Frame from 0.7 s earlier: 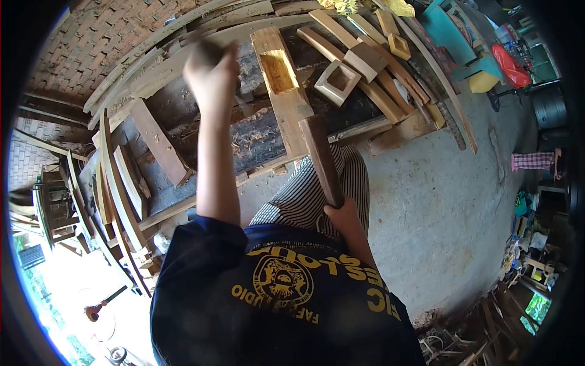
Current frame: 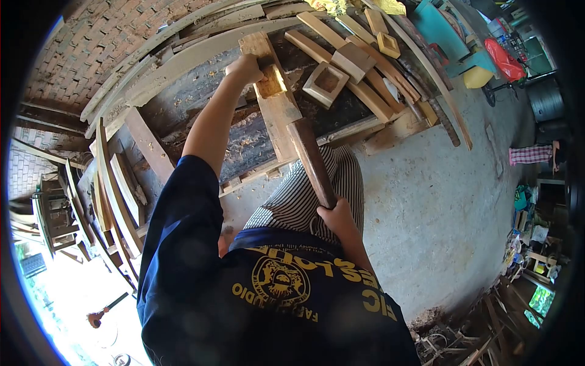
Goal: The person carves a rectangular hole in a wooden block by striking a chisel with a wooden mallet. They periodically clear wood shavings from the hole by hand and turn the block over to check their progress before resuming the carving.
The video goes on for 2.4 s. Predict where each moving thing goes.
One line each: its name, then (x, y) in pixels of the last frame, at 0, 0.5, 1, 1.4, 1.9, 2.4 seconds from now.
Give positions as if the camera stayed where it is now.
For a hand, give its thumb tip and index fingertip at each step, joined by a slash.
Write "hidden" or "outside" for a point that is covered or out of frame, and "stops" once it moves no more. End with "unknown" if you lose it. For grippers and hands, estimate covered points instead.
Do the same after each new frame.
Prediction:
chisel with dark handle: (253, 70) (266, 65) (277, 84) (265, 73) (260, 68) (266, 69)
left hand: (265, 78)/(257, 66) (269, 77)/(262, 67) (281, 92)/(266, 85) (264, 83)/(259, 76) (267, 83)/(256, 69) (276, 74)/(261, 71)

